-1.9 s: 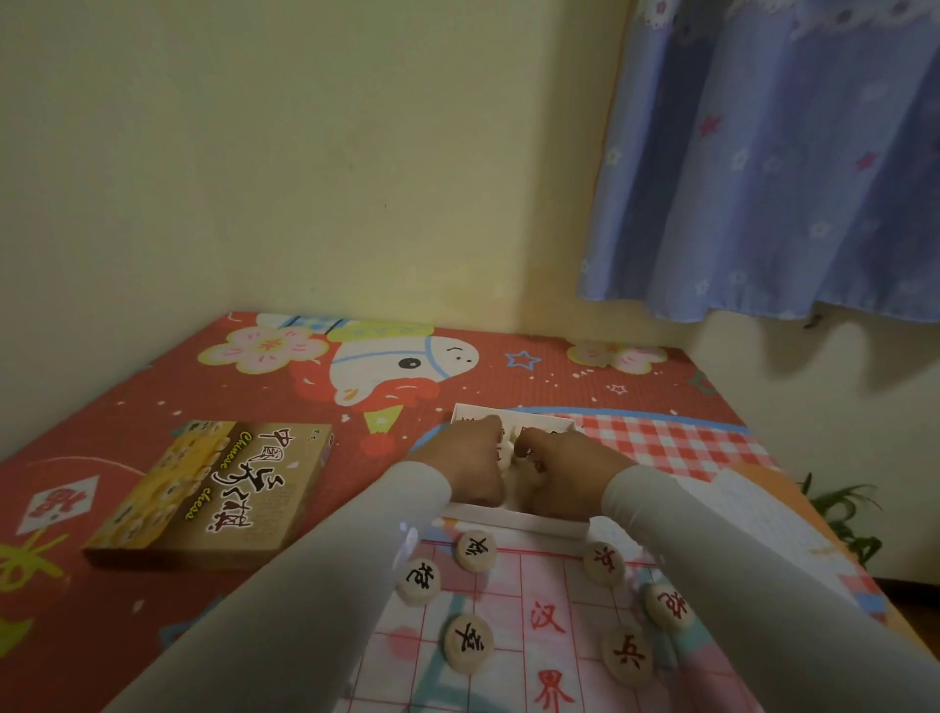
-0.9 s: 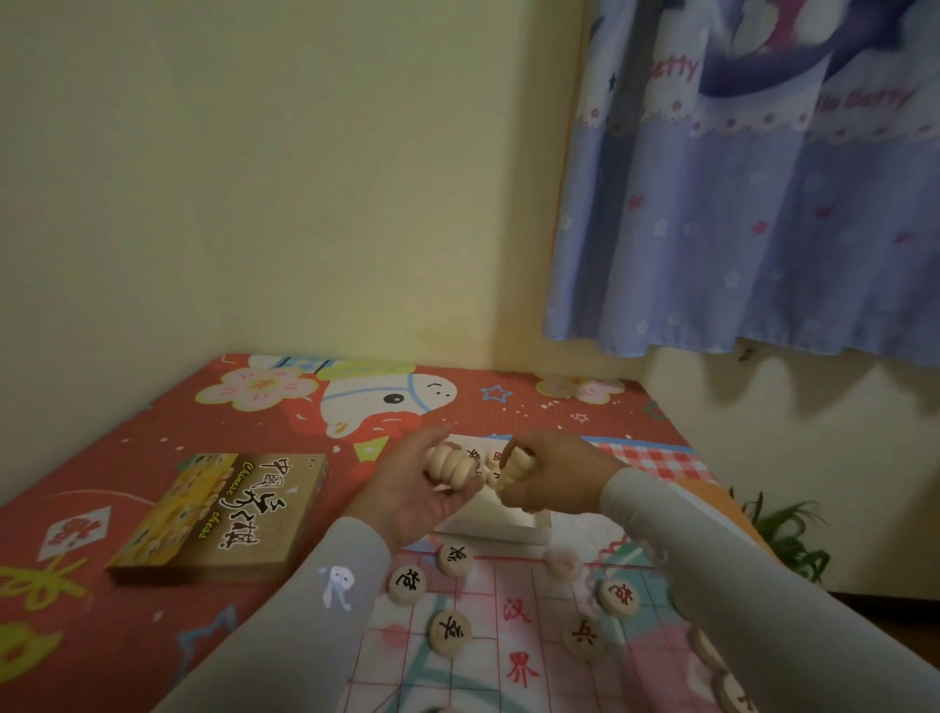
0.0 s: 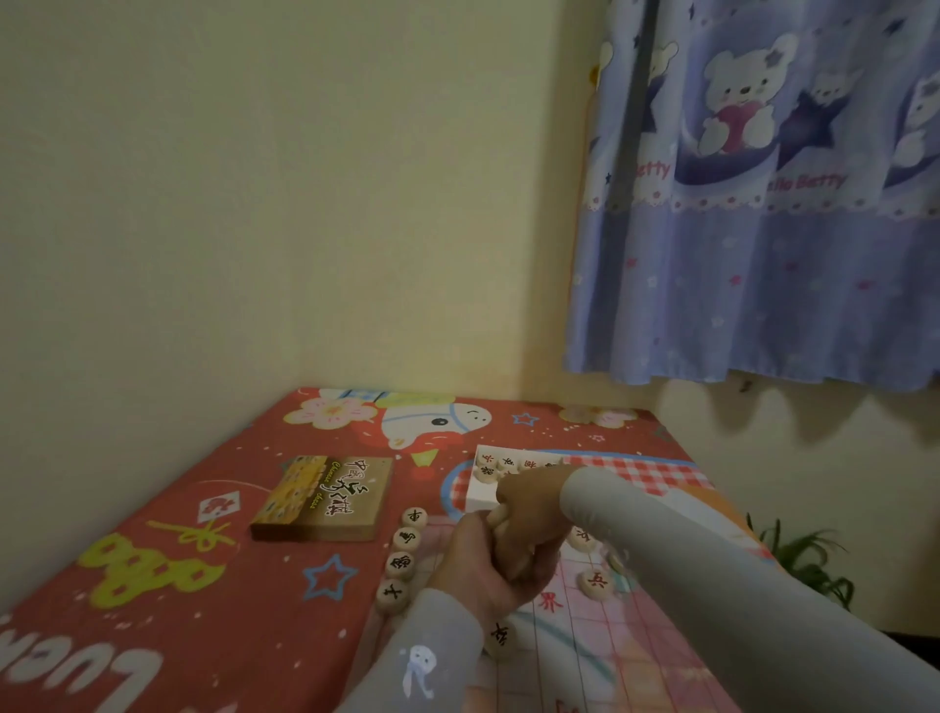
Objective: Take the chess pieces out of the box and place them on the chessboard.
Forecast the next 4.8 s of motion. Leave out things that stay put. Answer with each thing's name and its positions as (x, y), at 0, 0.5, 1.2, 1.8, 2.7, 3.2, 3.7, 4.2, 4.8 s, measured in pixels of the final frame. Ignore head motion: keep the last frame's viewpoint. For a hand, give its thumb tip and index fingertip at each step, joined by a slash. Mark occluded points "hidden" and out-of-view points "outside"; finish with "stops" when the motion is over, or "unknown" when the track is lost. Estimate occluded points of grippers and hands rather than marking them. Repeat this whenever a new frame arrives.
first handful of wooden chess pieces: (501, 529) (489, 571) (477, 561) (525, 577) (667, 697) outside outside (623, 699) (323, 646)
red chariot chess piece: hidden (479, 532) (507, 508) (662, 571) outside hidden hidden hidden outside
black chariot chess piece: hidden hidden hidden hidden hidden hidden (720, 684) (714, 663) (452, 692)
left hand: (513, 523)/(535, 514) (495, 534)/(506, 539) (479, 525)/(490, 532) (522, 535)/(544, 548) (666, 643)/(690, 658) (697, 673)/(714, 700) (664, 663)/(681, 683) (631, 644)/(652, 668) (334, 592)/(310, 620)
right hand: (501, 556)/(504, 534) (470, 536)/(482, 532) (497, 527)/(496, 484) (638, 577)/(647, 546) outside outside outside/(737, 689) (703, 697)/(721, 670) outside/(461, 707)

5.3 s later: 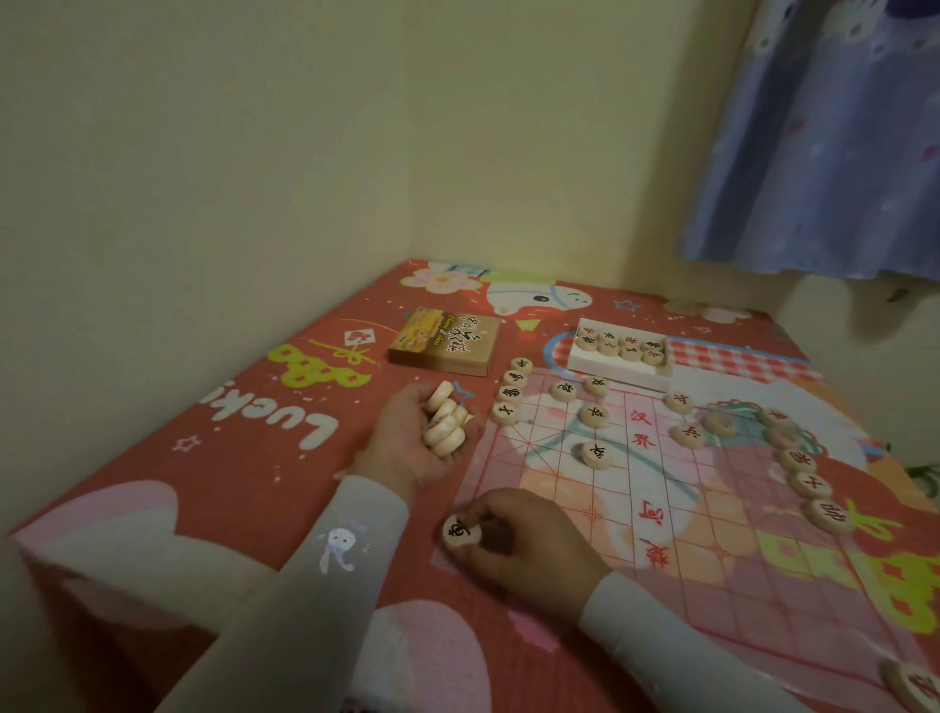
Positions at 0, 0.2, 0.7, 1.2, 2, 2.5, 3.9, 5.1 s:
first handful of wooden chess pieces: (444, 420) (450, 424) (523, 437) (545, 445) (576, 454) (618, 474) (572, 440) (588, 480)
red cannon chess piece: hidden hidden (519, 457) (544, 462) (806, 526) (789, 593) hidden (787, 598)
black soldier chess piece: hidden hidden hidden hidden (574, 476) (613, 499) (694, 459) hidden
left hand: (450, 389)/(441, 401) (451, 391)/(442, 407) (535, 412)/(545, 431) (562, 415)/(571, 435) (590, 418)/(595, 431) (628, 435)/(646, 456) (578, 412)/(596, 428) (622, 453)/(616, 461)
right hand: (455, 544)/(461, 524) (447, 554)/(452, 536) (520, 470)/(536, 456) (534, 470)/(544, 457) (798, 543)/(814, 535) (777, 598)/(796, 604) (676, 462)/(691, 460) (598, 475)/(614, 445)

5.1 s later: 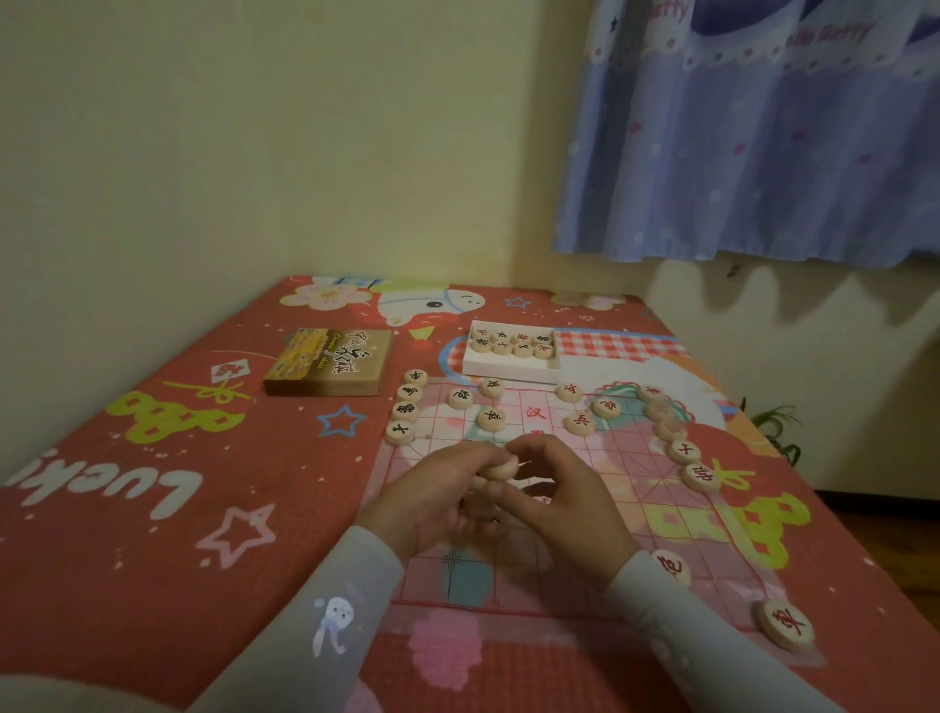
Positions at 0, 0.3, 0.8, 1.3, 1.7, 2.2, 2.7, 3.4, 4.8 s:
first handful of wooden chess pieces: (483, 492) (485, 485) (464, 471) (507, 469) (560, 481) (574, 486) (582, 498) (553, 484) hidden
red horse chess piece: (501, 468) (528, 461) (541, 466) (673, 461) (779, 549) (759, 569) stops
black cannon chess piece: hidden (483, 466) (460, 455) (503, 452) (557, 465) (571, 469) (615, 466) (675, 462) (451, 557)
left hand: (513, 459)/(508, 467) (506, 428)/(512, 462) (469, 423)/(484, 450) (512, 420)/(529, 449) (571, 439)/(585, 462) (593, 456)/(601, 470) (614, 489)/(614, 470) (556, 479)/(574, 461) (497, 487)/(497, 460)
right hand: (488, 488)/(503, 452) (512, 477)/(527, 431) (525, 481)/(538, 439) (657, 476)/(668, 441) (758, 551)/(769, 526) (740, 530)/(750, 514) (582, 500)/(575, 451) (658, 466)/(668, 437) (473, 505)/(484, 458)

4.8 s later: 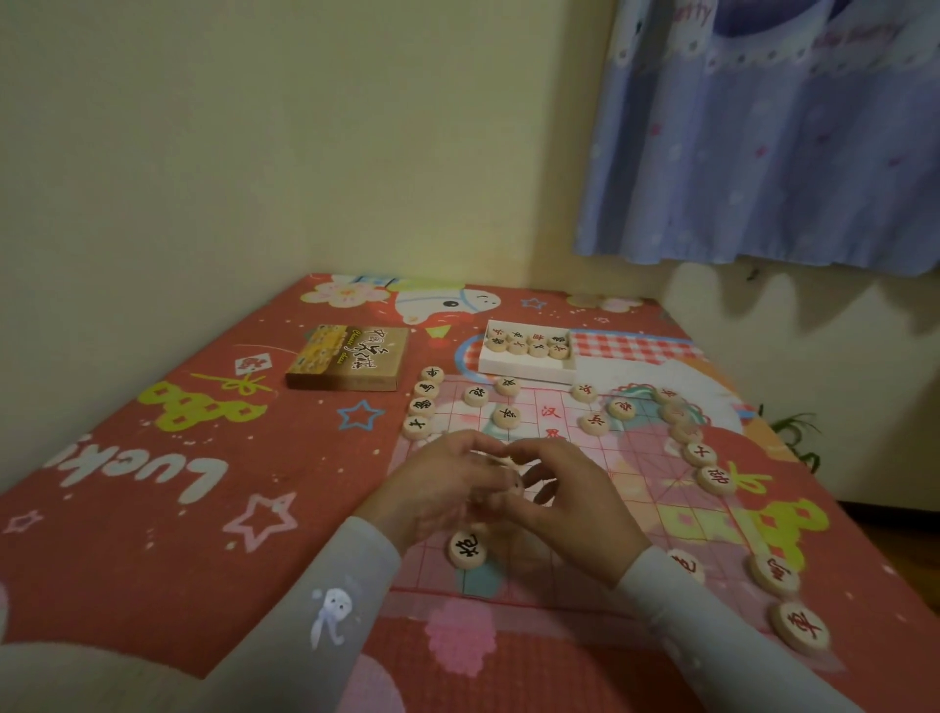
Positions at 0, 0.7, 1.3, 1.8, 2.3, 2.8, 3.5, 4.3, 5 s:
black horse chess piece: hidden (547, 485) (423, 497) (375, 536) hidden hidden hidden hidden hidden
red soldier chess piece: hidden (463, 456) (357, 435) (366, 443) (486, 454) (599, 459) (607, 470) hidden hidden
left hand: (512, 482)/(512, 456) (474, 444)/(484, 433) (369, 399)/(368, 403) (372, 421)/(379, 414) (481, 452)/(489, 431) (514, 403)/(524, 406) (512, 333)/(517, 331) (502, 334)/(507, 331) (526, 343)/(527, 333)
right hand: (489, 498)/(500, 453) (529, 490)/(536, 451) (418, 504)/(410, 482) (377, 521)/(373, 521) (467, 464)/(471, 434) (599, 454)/(596, 442) (585, 371)/(588, 374) (538, 340)/(539, 340) (551, 343)/(551, 336)

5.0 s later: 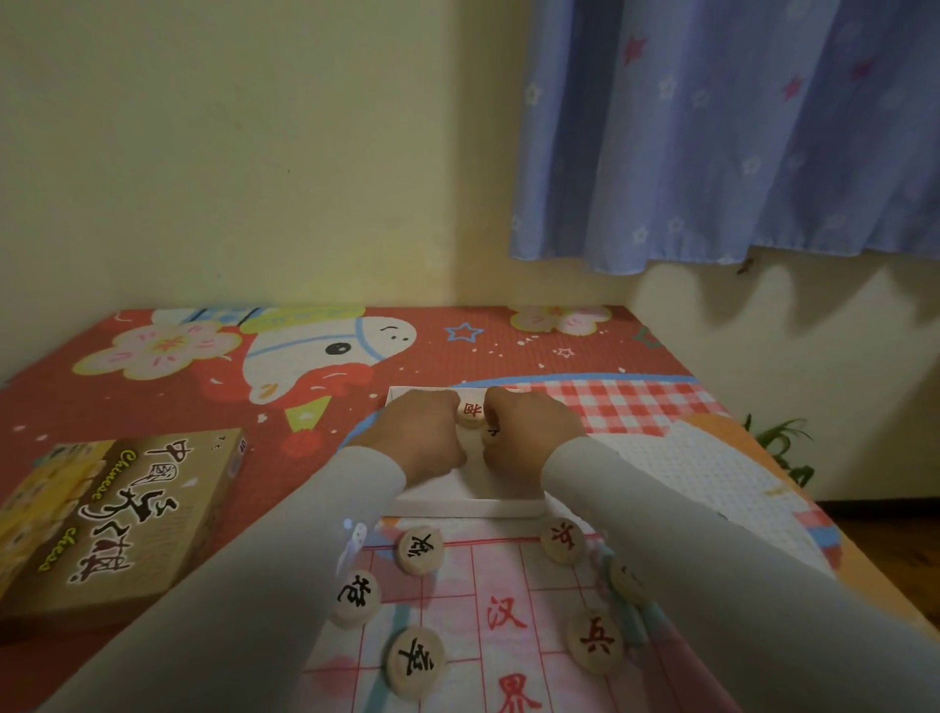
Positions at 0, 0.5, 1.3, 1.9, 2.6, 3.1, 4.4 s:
second handful of wooden chess pieces: (472, 412) (472, 410) (467, 425) (470, 410) (461, 395) (462, 400) (299, 550)
left hand: (452, 438)/(452, 421) (432, 424)/(447, 414) (408, 450)/(413, 429) (455, 408)/(459, 401) (446, 408)/(448, 380) (451, 409)/(453, 394) (333, 540)/(386, 494)
right hand: (495, 432)/(494, 416) (490, 421)/(489, 400) (490, 432)/(477, 414) (465, 419)/(464, 408) (461, 405)/(452, 380) (468, 412)/(455, 376) (263, 652)/(326, 559)

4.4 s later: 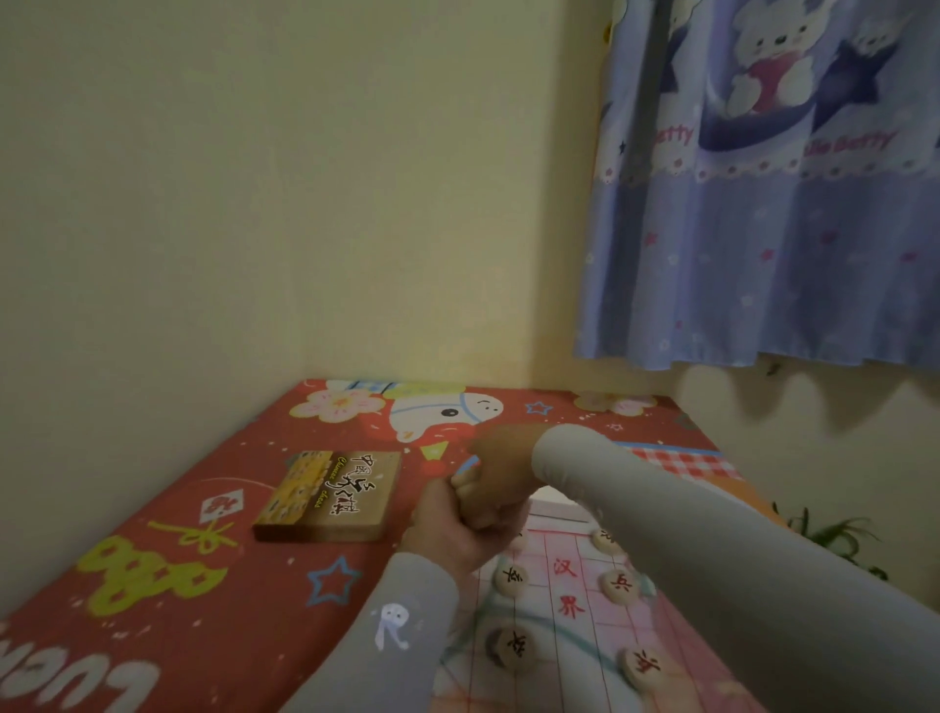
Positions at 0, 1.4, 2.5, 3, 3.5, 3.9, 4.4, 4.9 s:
second handful of wooden chess pieces: (468, 484) (432, 491) (471, 505) (514, 569) (474, 589) (350, 603) (284, 640) (320, 645)
black advisor chess piece: hidden hidden hidden (509, 546) (562, 567) (522, 662) (385, 712) (361, 707)
left hand: (482, 485)/(505, 469) (436, 485)/(413, 489) (474, 501)/(451, 504) (519, 535)/(534, 530) (477, 539)/(497, 560) (352, 564)/(324, 605) (299, 602)/(241, 657) (326, 601)/(296, 635)
right hand: (467, 504)/(483, 485) (587, 504)/(587, 506) (556, 455)/(555, 461) (501, 542)/(498, 527) (546, 582)/(551, 518) (508, 676)/(507, 623) (382, 700)/(398, 683) (359, 627)/(367, 630)

